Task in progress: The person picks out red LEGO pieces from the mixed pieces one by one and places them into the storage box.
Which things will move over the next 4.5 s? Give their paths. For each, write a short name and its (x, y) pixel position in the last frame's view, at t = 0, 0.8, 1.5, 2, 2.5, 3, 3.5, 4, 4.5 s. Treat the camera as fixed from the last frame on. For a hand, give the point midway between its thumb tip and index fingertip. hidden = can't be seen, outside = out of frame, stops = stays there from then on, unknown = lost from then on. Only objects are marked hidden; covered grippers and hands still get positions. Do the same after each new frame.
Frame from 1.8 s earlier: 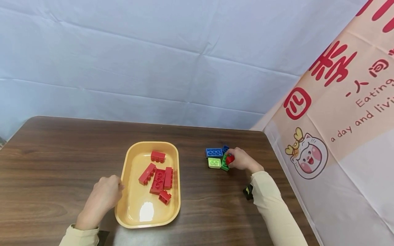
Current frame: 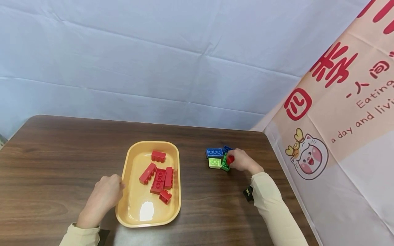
small red LEGO piece: (230, 159) (232, 157) (232, 157) (227, 157) (208, 159) (189, 163) (173, 170) stops
right hand: (233, 162) (234, 160) (234, 161) (228, 161) (211, 162) (193, 168) (177, 174) (173, 172) (177, 171)

